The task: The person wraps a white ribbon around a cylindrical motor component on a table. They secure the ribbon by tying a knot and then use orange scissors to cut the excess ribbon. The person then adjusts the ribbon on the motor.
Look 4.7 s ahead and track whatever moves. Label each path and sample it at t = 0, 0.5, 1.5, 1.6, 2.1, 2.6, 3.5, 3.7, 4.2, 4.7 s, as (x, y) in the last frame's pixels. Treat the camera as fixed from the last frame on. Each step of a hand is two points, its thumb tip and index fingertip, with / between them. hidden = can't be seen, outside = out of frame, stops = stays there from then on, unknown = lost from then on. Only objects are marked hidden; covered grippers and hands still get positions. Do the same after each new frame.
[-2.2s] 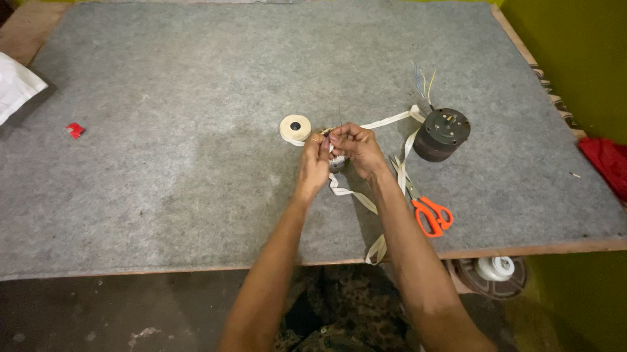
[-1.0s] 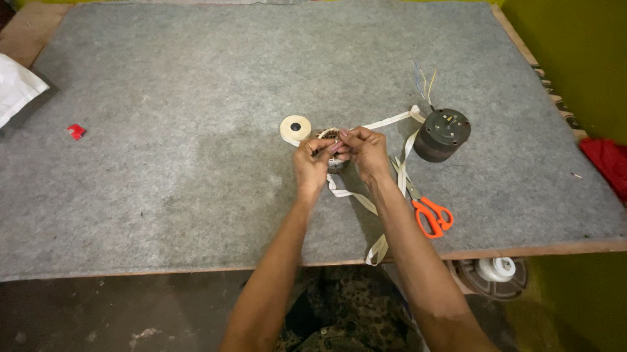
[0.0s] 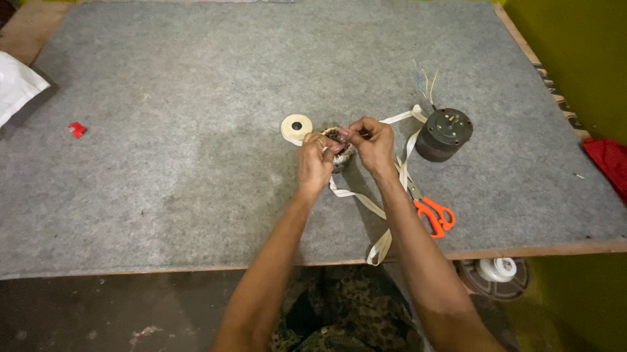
left hand: (338, 147)/(335, 145) (334, 141)/(329, 140) (329, 140)/(332, 137) (329, 140)/(332, 136) (332, 137)/(335, 138) (332, 129)/(332, 140) stops
right hand: (343, 130)/(350, 134) (353, 132)/(358, 113) (338, 144)/(340, 137) (340, 143)/(340, 137) (343, 144)/(342, 139) (343, 143)/(340, 136) (344, 134)/(346, 143) (343, 135)/(349, 128) (346, 144)/(344, 139) (338, 137)/(341, 138)

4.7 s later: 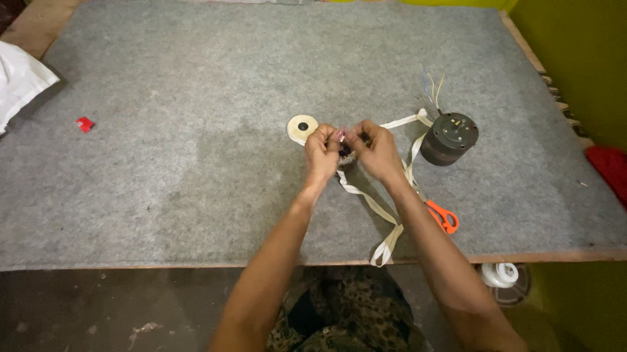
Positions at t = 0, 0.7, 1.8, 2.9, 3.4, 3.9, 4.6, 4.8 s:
white ribbon strip: (371, 202) (370, 202) (371, 202) (375, 199) (376, 197) (375, 197) (340, 227) (341, 130)
left hand: (339, 131)/(339, 138) (342, 131)/(343, 142) (342, 128)/(345, 140) (342, 130)/(341, 140) (339, 128)/(337, 138) (342, 129)/(340, 138) (325, 145)/(326, 149) (303, 146)/(307, 149)
right hand: (346, 137)/(349, 139) (351, 144)/(350, 139) (351, 136)/(356, 141) (353, 142)/(357, 142) (356, 133)/(364, 138) (350, 143)/(355, 146) (398, 110)/(398, 116) (416, 102)/(420, 110)

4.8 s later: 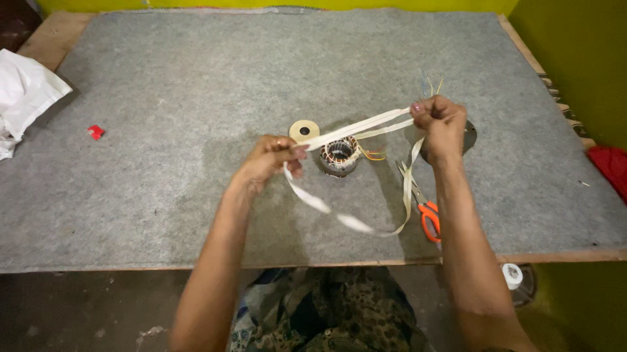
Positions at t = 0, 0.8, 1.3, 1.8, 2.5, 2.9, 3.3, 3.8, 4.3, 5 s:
white ribbon strip: (338, 134) (357, 141) (343, 162) (345, 174) (354, 139) (322, 106) (351, 158) (344, 82) (341, 100) (346, 101)
left hand: (301, 149)/(305, 153) (307, 190)/(314, 196) (334, 134)/(348, 132) (326, 129)/(338, 123) (341, 135)/(345, 138) (206, 111)/(210, 105) (336, 140)/(321, 104) (244, 80)/(255, 89) (246, 117)/(254, 125) (262, 134)/(270, 139)
right hand: (412, 105)/(415, 114) (421, 90)/(420, 94) (354, 110)/(350, 95) (352, 140)/(351, 144) (363, 133)/(373, 142) (433, 98)/(433, 109) (387, 100)/(392, 112) (434, 90)/(439, 91) (433, 81)/(438, 85) (452, 30)/(423, 33)

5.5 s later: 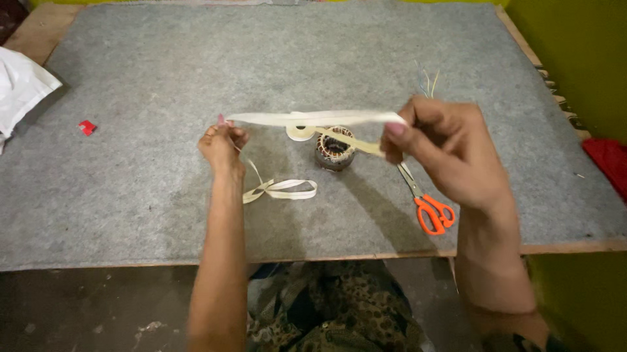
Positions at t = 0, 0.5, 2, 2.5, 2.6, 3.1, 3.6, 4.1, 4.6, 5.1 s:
white ribbon strip: (313, 118) (386, 170) (424, 213) (403, 170) (401, 169) (355, 97) (275, 95) (257, 194) (270, 191) (264, 191)
roll of white ribbon: (301, 130) (301, 130) (413, 168) (436, 175) stops
left hand: (221, 117)/(230, 126) (280, 143)/(280, 138) (406, 181)/(417, 148) (418, 133)/(425, 131) (388, 103)/(413, 114) (321, 98)/(326, 97) (124, 65)/(114, 65) (359, 190)/(356, 158) (348, 165)/(351, 166) (340, 163)/(347, 161)
right hand: (393, 131)/(388, 145) (505, 97)/(498, 110) (528, 170)/(506, 172) (449, 129)/(445, 137) (430, 114)/(433, 129) (448, 69)/(450, 83) (438, 123)/(441, 125) (354, 168)/(356, 169) (433, 211)/(439, 203) (424, 221)/(433, 204)

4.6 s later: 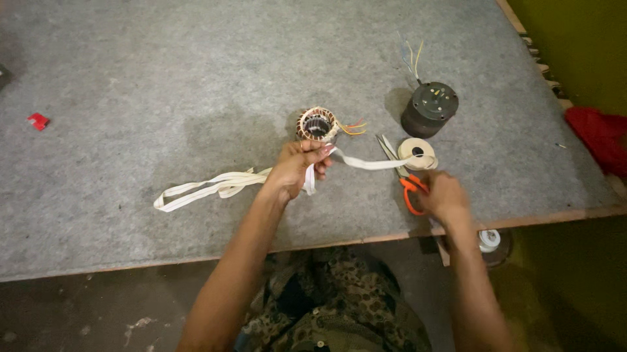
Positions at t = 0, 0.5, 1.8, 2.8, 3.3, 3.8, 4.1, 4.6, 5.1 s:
white ribbon strip: (245, 180) (239, 180) (224, 184) (226, 183) stops
orange-handled scissors: (409, 182) (404, 186) (370, 172) (365, 168) (369, 169) (371, 169) (367, 168) (369, 170) (368, 175)
left hand: (327, 147)/(331, 148) (319, 145)/(326, 143) (318, 118)/(325, 105) (328, 126)/(331, 123) (336, 131)/(340, 122) (335, 138)/(338, 139) (336, 151)/(349, 135) (344, 149)/(338, 153) (352, 153)/(337, 158)
right hand: (417, 189)/(423, 180) (408, 200)/(417, 182) (376, 186)/(375, 175) (378, 178)/(360, 172) (385, 182)/(366, 173) (387, 181)/(363, 173) (383, 181)/(367, 175) (384, 179)/(368, 173) (369, 185)/(368, 178)

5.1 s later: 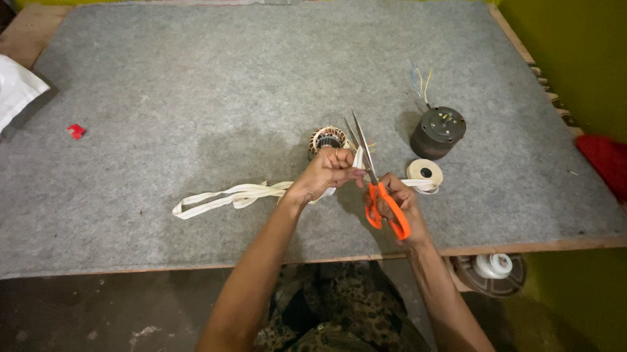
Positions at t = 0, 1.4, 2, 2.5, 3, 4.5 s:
orange-handled scissors: (377, 187) (377, 187) (375, 191) (373, 191) (376, 196) (394, 168)
left hand: (363, 171)/(349, 175) (359, 169)/(348, 174) (360, 171)/(344, 172) (357, 174)/(359, 176) (364, 178)/(345, 175) (344, 163)/(348, 158)
right hand: (378, 202)/(378, 196) (387, 201)/(374, 193) (373, 207)/(372, 197) (359, 219)/(379, 187) (370, 211)/(378, 193) (396, 178)/(402, 174)

